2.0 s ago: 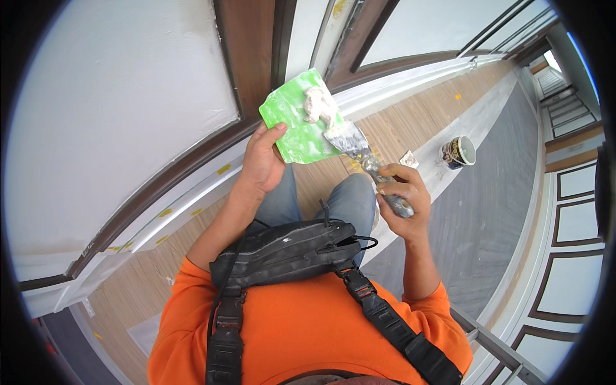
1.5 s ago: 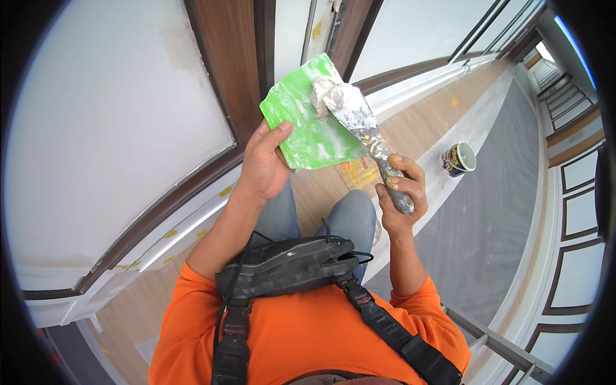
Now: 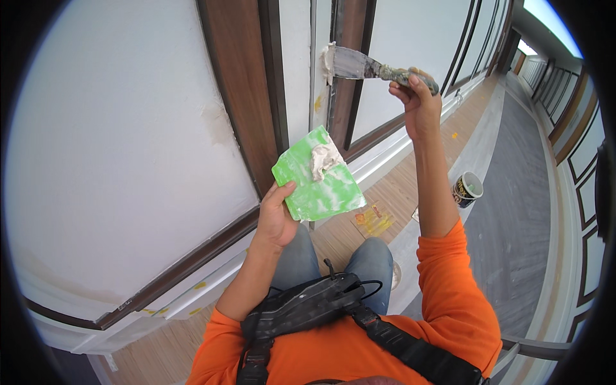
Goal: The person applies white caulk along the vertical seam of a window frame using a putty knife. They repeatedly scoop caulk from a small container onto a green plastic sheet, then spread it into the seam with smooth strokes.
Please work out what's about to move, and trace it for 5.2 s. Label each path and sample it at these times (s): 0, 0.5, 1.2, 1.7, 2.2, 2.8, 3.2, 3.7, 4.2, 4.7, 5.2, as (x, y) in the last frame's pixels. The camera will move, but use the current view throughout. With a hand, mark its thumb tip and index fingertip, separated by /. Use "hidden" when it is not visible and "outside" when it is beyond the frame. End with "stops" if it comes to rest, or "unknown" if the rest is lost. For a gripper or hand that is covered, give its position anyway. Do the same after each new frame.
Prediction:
green plastic sheet: (318, 177) (315, 178) (314, 182) (311, 191) (302, 231) stops
metal putty knife: (378, 70) (383, 115) (395, 96) (398, 125) (358, 129) (348, 104) (354, 67) (346, 118) (364, 55) (365, 31) (360, 58)
left hand: (293, 182)/(300, 168) (290, 182)/(299, 168) (291, 186)/(298, 172) (290, 195)/(298, 183) (285, 233)/(293, 224) (286, 234)/(295, 227) stops
right hand: (413, 77)/(409, 70) (422, 133)/(418, 117) (413, 129)/(419, 112) (426, 157)/(427, 134) (367, 158)/(374, 135) (352, 127)/(359, 111) (363, 91)/(371, 72) (367, 135)/(351, 128) (379, 66)/(371, 65) (378, 33)/(381, 41) (376, 84)/(373, 57)

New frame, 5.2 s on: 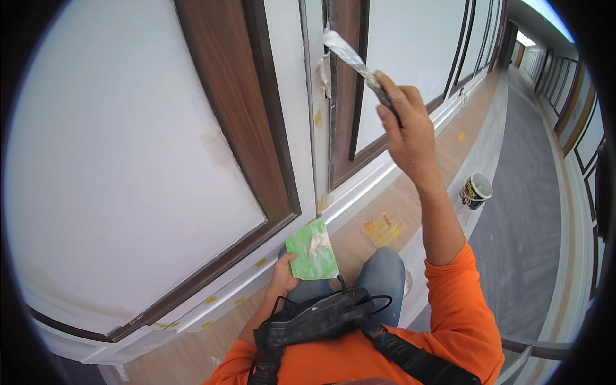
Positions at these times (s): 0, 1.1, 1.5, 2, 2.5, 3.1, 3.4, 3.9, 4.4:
green plastic sheet: (312, 251) (312, 250) (316, 233) (309, 252) stops
metal putty knife: (366, 74) (344, 161) (365, 148) (362, 103) (356, 118) (337, 141) (336, 173) (360, 113) (333, 88)
left hand: (294, 253)/(305, 245) (293, 251)/(302, 242) (294, 234)/(306, 224) (290, 253)/(299, 246) (292, 255)/(300, 247) unknown
right hand: (385, 104)/(381, 73) (350, 186)/(354, 161) (378, 170)/(368, 149) (382, 113)/(369, 97) (364, 147)/(369, 115) (347, 171)/(350, 141) (345, 200)/(348, 174) (364, 147)/(369, 118) (338, 120)/(346, 89)

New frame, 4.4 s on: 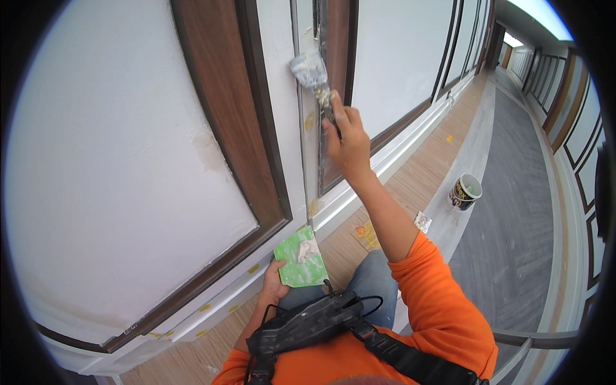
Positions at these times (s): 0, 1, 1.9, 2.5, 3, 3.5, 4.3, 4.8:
green plastic sheet: (299, 258) (301, 259) (308, 233) (298, 234) (311, 231) (296, 221) (311, 232) (312, 234)
metal putty knife: (321, 93) (383, 70) (344, 222) (367, 229) (340, 207) (381, 208) (369, 229) (364, 226)
left hand: (283, 260)/(290, 251) (284, 261)/(292, 251) (286, 221)/(302, 215) (275, 225)/(292, 220) (290, 222)/(306, 217) (271, 222)/(283, 210) (296, 230)/(303, 223) (291, 224)/(302, 220)
right hand: (327, 125)/(334, 94) (408, 83)/(391, 68) (358, 212)/(351, 237) (375, 221)/(371, 232) (344, 219)/(343, 199) (391, 221)/(386, 215) (382, 229)/(374, 232) (377, 227)/(364, 224)

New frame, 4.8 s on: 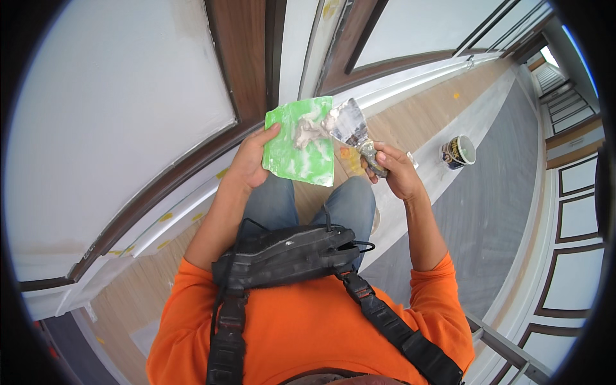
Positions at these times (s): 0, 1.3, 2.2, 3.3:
green plastic sheet: (300, 141) (289, 167) (287, 172) (283, 172)
metal putty knife: (364, 146) outside (361, 26) outside
left hand: (278, 124)/(291, 123) (272, 155)/(284, 152) (271, 162)/(282, 160) (267, 164)/(278, 160)
right hand: (379, 152)/(363, 144) (433, 19)/outside (358, 54)/(375, 26) outside

